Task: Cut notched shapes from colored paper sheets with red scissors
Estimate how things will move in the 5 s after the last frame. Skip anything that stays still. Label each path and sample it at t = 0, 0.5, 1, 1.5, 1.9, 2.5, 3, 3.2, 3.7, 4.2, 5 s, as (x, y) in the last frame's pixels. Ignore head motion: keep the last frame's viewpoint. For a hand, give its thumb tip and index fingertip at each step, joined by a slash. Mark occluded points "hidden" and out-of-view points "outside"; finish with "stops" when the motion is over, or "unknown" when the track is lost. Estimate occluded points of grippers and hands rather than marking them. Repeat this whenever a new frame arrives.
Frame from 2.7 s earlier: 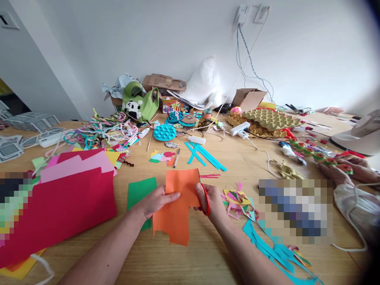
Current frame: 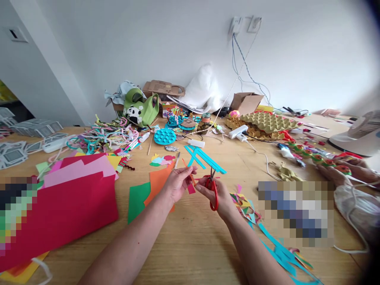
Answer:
red-handled scissors: (212, 188) (216, 186) (205, 190) (217, 186) (219, 186) (206, 195) stops
thin orange paper strip: (191, 175) (194, 173) (195, 174) (190, 169) (198, 168) (186, 159) (188, 164) stops
left hand: (194, 168)/(196, 168) (189, 159)/(192, 160) (206, 175)/(198, 182) (203, 176)/(198, 180) (203, 175)/(200, 177) (193, 167)/(190, 170) (194, 170)/(191, 172) stops
right hand: (197, 186)/(200, 185) (200, 184)/(205, 183) (208, 188)/(204, 188) (202, 181)/(206, 183) (203, 180)/(208, 181) (197, 183)/(192, 198) (193, 186)/(193, 202) stops

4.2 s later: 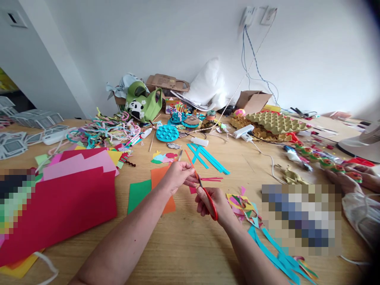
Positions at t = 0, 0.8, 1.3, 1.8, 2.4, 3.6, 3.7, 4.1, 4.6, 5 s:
red-handled scissors: (207, 198) (207, 198) (206, 198) (206, 198) (206, 197) (207, 196) (207, 196) (227, 191) (210, 194) (207, 197)
thin orange paper strip: (191, 162) (190, 162) (192, 162) (191, 162) (192, 162) (195, 166) (195, 166) (195, 166) (197, 166) (198, 167)
right hand: (195, 188)/(197, 202) (195, 189)/(197, 204) (193, 190)/(198, 202) (195, 189)/(197, 203) (193, 189)/(198, 202) (195, 187)/(198, 200) (196, 186)/(198, 200) (223, 176)/(212, 186) (203, 181)/(197, 194) (197, 183)/(196, 198)

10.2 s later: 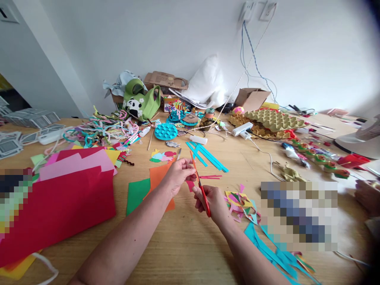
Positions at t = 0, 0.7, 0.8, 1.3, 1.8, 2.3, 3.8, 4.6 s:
red-handled scissors: (203, 194) (203, 193) (203, 193) (204, 194) (207, 192) (253, 184) (199, 199) (198, 202)
left hand: (196, 170)/(196, 164) (198, 172)/(196, 164) (197, 172)/(196, 164) (197, 172)/(197, 164) (197, 172)/(196, 164) (207, 177)/(210, 174) (164, 171)/(166, 165) (161, 179)/(152, 170)
right hand: (191, 187)/(196, 199) (192, 185)/(196, 199) (191, 186)/(196, 199) (193, 184)/(196, 198) (199, 181)/(199, 194) (255, 172)/(238, 177) (195, 193)/(198, 197) (192, 196)/(197, 201)

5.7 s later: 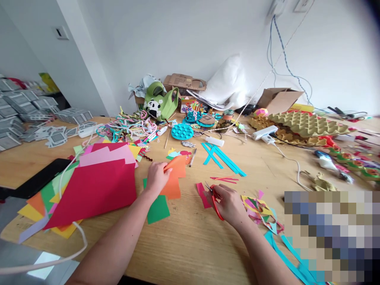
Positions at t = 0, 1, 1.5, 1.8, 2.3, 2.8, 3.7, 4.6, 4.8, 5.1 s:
orange notched paper sheet: (173, 176) (225, 172) (221, 174) (228, 170) (240, 175) (245, 177) (245, 179) (245, 179) (243, 178) (241, 177)
red-handled scissors: (214, 201) (247, 189) (240, 189) (241, 190) (236, 191) stops
left hand: (170, 169)/(170, 169) (194, 139)/(210, 154) (209, 168)/(211, 169) (208, 164)/(211, 162) (212, 168)/(215, 163) (215, 169)/(217, 165) (215, 170)/(217, 168) stops
right hand: (208, 192)/(214, 201) (232, 178)/(232, 182) (225, 179)/(226, 184) (232, 178)/(223, 184) (231, 178)/(219, 191) (227, 178)/(220, 189) (224, 178)/(220, 189) (222, 179)/(219, 190) (224, 178)/(219, 190) (225, 177)/(219, 190)

